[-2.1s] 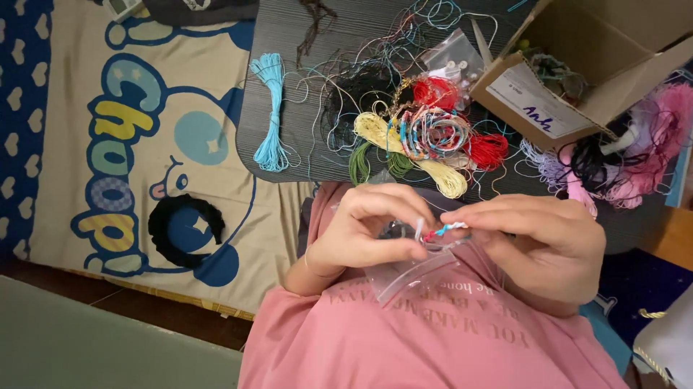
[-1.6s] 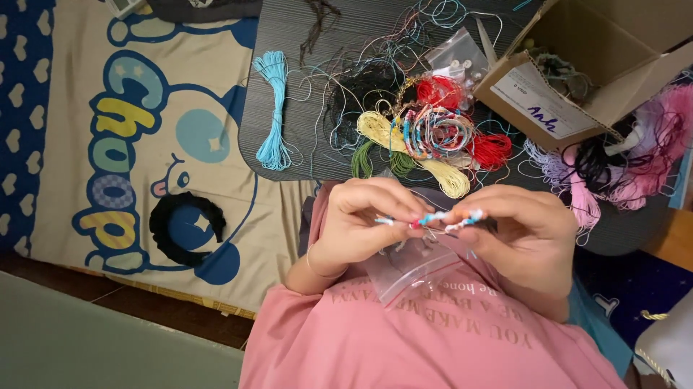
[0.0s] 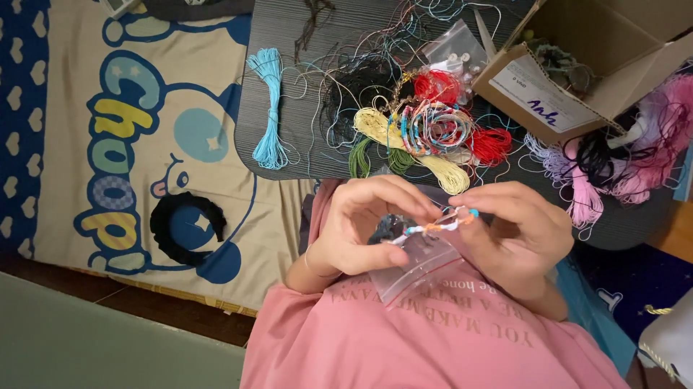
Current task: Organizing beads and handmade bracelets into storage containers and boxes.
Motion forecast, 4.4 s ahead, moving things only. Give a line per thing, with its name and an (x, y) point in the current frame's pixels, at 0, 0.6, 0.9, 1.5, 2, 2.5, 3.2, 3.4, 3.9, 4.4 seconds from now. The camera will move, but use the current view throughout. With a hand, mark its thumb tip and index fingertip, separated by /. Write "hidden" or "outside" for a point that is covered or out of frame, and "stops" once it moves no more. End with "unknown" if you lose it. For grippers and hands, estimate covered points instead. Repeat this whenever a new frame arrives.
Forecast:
white, orange and blue braided bracelet: (435, 224) (434, 212) (432, 208) (425, 203) (440, 208) (441, 197) (432, 209) (437, 213) (439, 186) (434, 180)
left hand: (411, 253)/(421, 216) (408, 210)/(414, 197) (407, 212)/(405, 201) (419, 229)/(408, 190) (428, 232)/(427, 188) (437, 238)/(425, 209) (427, 235)/(428, 233) (430, 236)/(430, 220) (427, 218)/(420, 186) (431, 222)/(400, 171)
right hand: (463, 204)/(463, 202) (496, 226)/(474, 194) (463, 252)/(476, 193) (446, 230)/(446, 222) (455, 230)/(434, 205) (444, 228)/(449, 221) (448, 222)/(445, 228) (447, 222)/(443, 226) (432, 222)/(448, 205) (437, 209)/(473, 175)

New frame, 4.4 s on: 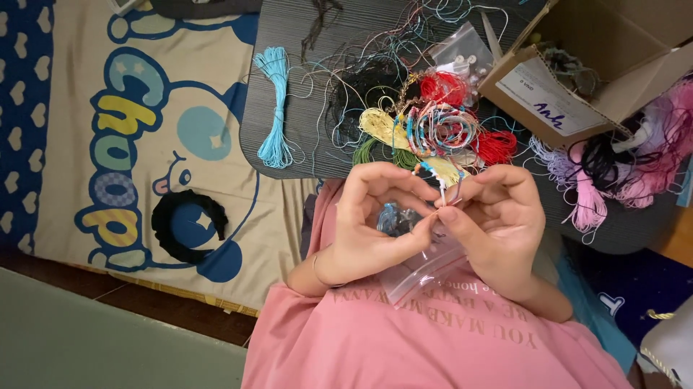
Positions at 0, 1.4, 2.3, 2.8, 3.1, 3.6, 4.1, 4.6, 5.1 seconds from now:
white, orange and blue braided bracelet: (442, 182) (443, 208) (455, 194) (448, 185) (448, 181) (445, 180) (440, 177) (443, 172) (456, 191)
left hand: (438, 223)/(409, 171) (434, 218)/(441, 215) (440, 218)/(433, 200) (435, 210)/(424, 172) (440, 207)/(429, 173) (441, 205)/(430, 179) (437, 202)/(437, 189) (435, 200)/(436, 185) (416, 199)/(416, 184)
right hand: (444, 210)/(480, 177) (453, 218)/(506, 236) (460, 209)/(464, 207) (446, 202)/(447, 199) (447, 198)/(446, 196) (444, 198)/(458, 203) (454, 190)/(457, 198) (452, 192)/(456, 195) (476, 197)/(466, 194)

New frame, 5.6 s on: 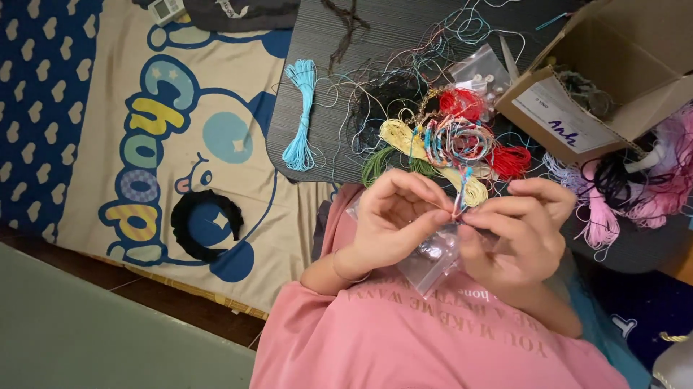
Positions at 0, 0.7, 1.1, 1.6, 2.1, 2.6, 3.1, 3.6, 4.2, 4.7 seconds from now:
white, orange and blue braided bracelet: (462, 192) (464, 192) (467, 223) (470, 199) (483, 189) (479, 184) (465, 188) (464, 186) (455, 185) (457, 202)
left hand: (446, 216)/(430, 201) (453, 218)/(446, 203) (459, 222)/(454, 202) (465, 230)/(457, 221) (456, 228)/(467, 214) (457, 208)/(457, 201) (449, 209)/(447, 204) (452, 212)/(451, 210) (455, 218)/(455, 205) (446, 195)/(446, 194)
right hand: (465, 223)/(471, 217) (467, 210)/(469, 214) (472, 212)/(475, 222) (477, 217)/(483, 227) (477, 208)/(484, 216) (470, 203)/(477, 212) (459, 204)/(462, 208) (460, 206)/(467, 209) (460, 205)/(465, 212) (466, 196)/(471, 206)

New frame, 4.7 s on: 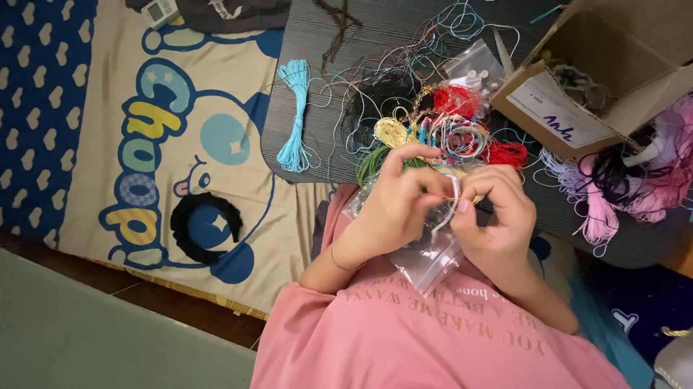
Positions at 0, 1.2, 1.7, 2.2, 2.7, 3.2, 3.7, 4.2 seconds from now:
white, orange and blue braided bracelet: (450, 201) (451, 184) (461, 184) (404, 89) stops
clear zip bag of bracelets: (418, 238) (418, 238) (418, 238) (418, 238) (428, 239) (435, 230) (413, 224) (321, 225)
open cardboard box: (593, 80) (593, 80) (593, 80) (593, 80) (593, 80) (558, 130) (551, 155) (543, 146)
left hand: (438, 196)/(438, 194) (447, 207)/(444, 196) (449, 202)/(449, 195) (409, 117)/(411, 97) (398, 314)/(481, 231) (412, 293)/(474, 230) (403, 268)/(453, 218) (317, 274)/(349, 189)
right hand: (459, 196)/(464, 205) (456, 197)/(460, 203) (469, 195)/(468, 208) (495, 186)/(488, 199) (590, 153)/(646, 125) (558, 208)/(562, 207) (522, 264)/(532, 229) (553, 175)/(537, 148)

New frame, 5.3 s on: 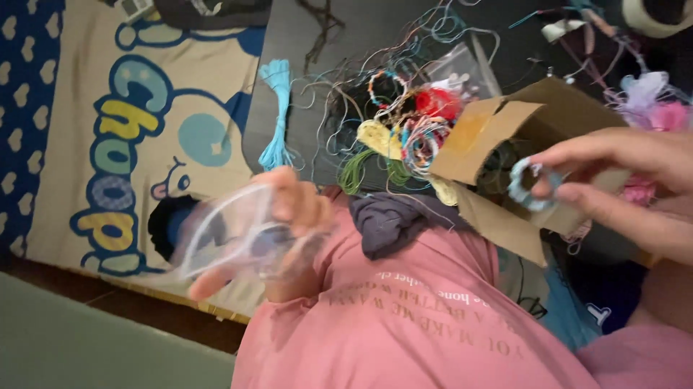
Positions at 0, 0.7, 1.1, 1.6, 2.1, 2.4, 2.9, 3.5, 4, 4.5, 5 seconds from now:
clear zip bag of bracelets: (244, 236) (380, 276) (417, 271) (415, 278) (427, 276) (423, 272) (420, 268) (419, 252) (413, 279) (422, 298) (423, 299)
light blue and white braided bracelet: (534, 183) (475, 226) (430, 262) (416, 272) (438, 269) (427, 265) (414, 257) (419, 252) (409, 270) (422, 285) (426, 287)
left hand: (193, 288)/(253, 235) (328, 317)/(441, 251) (374, 298)/(458, 246) (370, 304)/(446, 262) (372, 306)/(438, 243) (370, 302)/(437, 254) (367, 293)/(451, 251) (387, 283)/(457, 235) (383, 337)/(471, 255) (394, 353)/(474, 270) (398, 356)/(480, 275)
right hand: (557, 189)/(529, 160) (515, 212)/(481, 184) (498, 273)/(446, 266) (455, 277)/(420, 255) (473, 265)/(433, 223) (469, 268)/(427, 239) (501, 312)/(435, 257) (473, 369)/(393, 204) (558, 238)/(520, 226) (532, 175)/(503, 153) (524, 173)/(504, 152)

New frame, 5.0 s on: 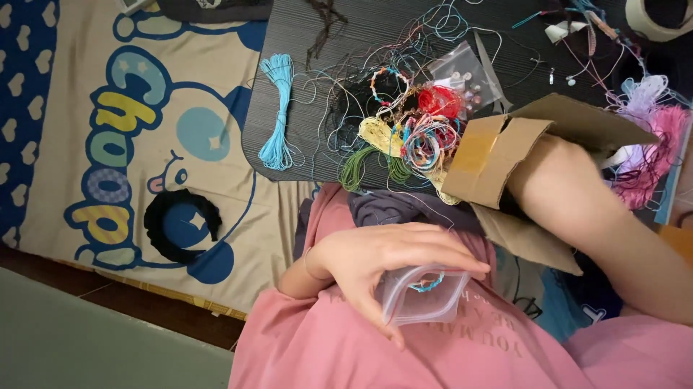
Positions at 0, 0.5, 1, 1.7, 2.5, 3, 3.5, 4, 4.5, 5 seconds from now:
clear zip bag of bracelets: (422, 294) (402, 246) (407, 253) (398, 260) (405, 247) (347, 210) (372, 219) (379, 225) (396, 248) (406, 260)
light blue and white braided bracelet: (426, 282) (402, 246) (401, 245) hidden hidden hidden hidden hidden hidden hidden
black cord bracelet with pale bead: hidden (530, 205) (407, 257) (396, 259) hidden hidden hidden hidden hidden hidden
bright blue woven bracelet: hidden hidden hidden hidden hidden hidden hidden (569, 192) (453, 225) (398, 261)
left hand: (396, 350)/(480, 270) (344, 292)/(465, 223) (364, 296)/(453, 225) (360, 299)/(443, 227) (377, 272)/(445, 215) (260, 202)/(383, 176) (317, 216)/(428, 194) (333, 235)/(441, 199) (350, 295)/(444, 224) (374, 297)/(441, 225)
right hand: (523, 171)/(504, 150) (559, 212)/(555, 191) (441, 279)/(435, 253) (416, 296)/(390, 262) (412, 342)/(439, 258) (519, 188)/(521, 182) (526, 176)/(514, 161) (583, 232)/(579, 214) (480, 251)/(481, 232) (426, 239)/(428, 230)

